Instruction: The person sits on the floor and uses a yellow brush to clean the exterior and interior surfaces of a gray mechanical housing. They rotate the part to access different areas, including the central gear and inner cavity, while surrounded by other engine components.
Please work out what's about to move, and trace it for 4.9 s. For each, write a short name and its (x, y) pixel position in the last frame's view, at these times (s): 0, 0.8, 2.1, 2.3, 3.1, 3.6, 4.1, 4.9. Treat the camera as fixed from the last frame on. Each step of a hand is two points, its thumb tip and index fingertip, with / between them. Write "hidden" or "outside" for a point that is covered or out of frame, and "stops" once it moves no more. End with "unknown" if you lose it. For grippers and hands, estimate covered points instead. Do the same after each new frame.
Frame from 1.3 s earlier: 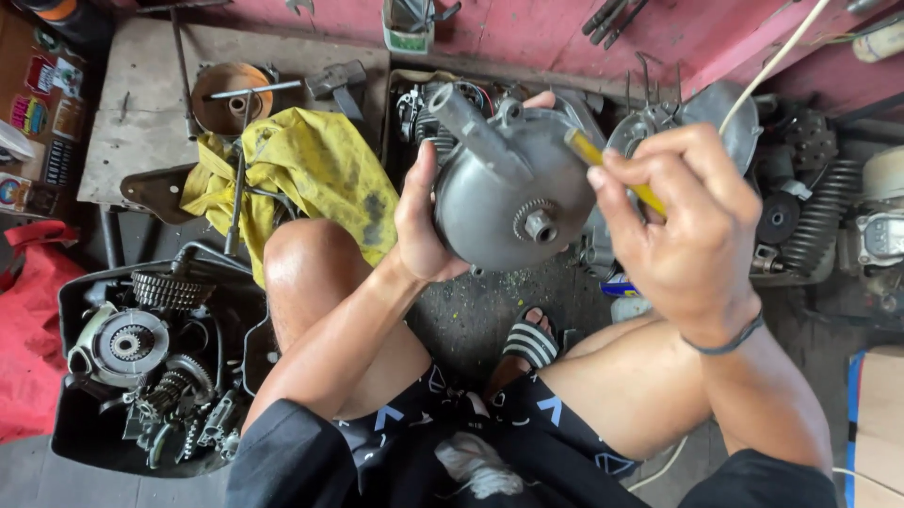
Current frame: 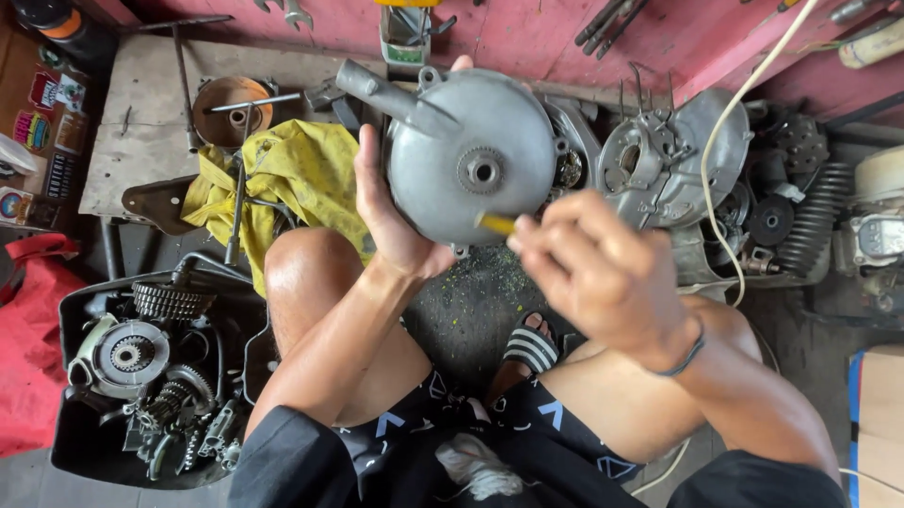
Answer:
small yellow brush: (523, 234) (535, 217) (527, 218) (536, 208) (565, 174) (515, 226) (540, 203) (556, 181)
right hand: (512, 236)/(539, 247) (525, 222)/(549, 237) (515, 220)/(550, 235) (528, 208)/(554, 228) (559, 178)/(572, 186) (508, 229)/(535, 239) (536, 203)/(548, 219) (552, 182)/(562, 187)

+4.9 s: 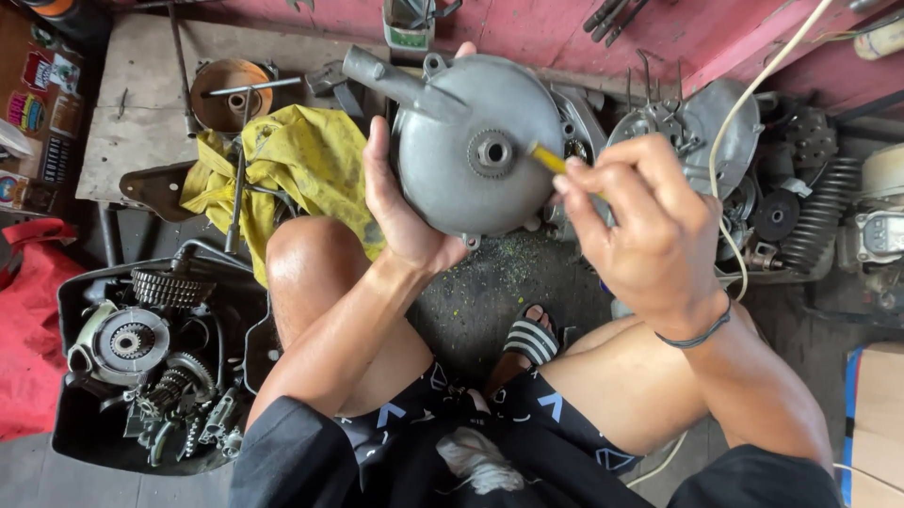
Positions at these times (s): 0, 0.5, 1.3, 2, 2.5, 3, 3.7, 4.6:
small yellow brush: (571, 174) (525, 217) (547, 200) (533, 214) (517, 234) (553, 194) (519, 236) (524, 224)
right hand: (567, 175)/(577, 180) (520, 218)/(546, 232) (540, 201)/(563, 221) (524, 213)/(551, 229) (509, 237)/(523, 243) (548, 195)/(568, 210) (513, 238)/(526, 245) (516, 225)/(542, 239)

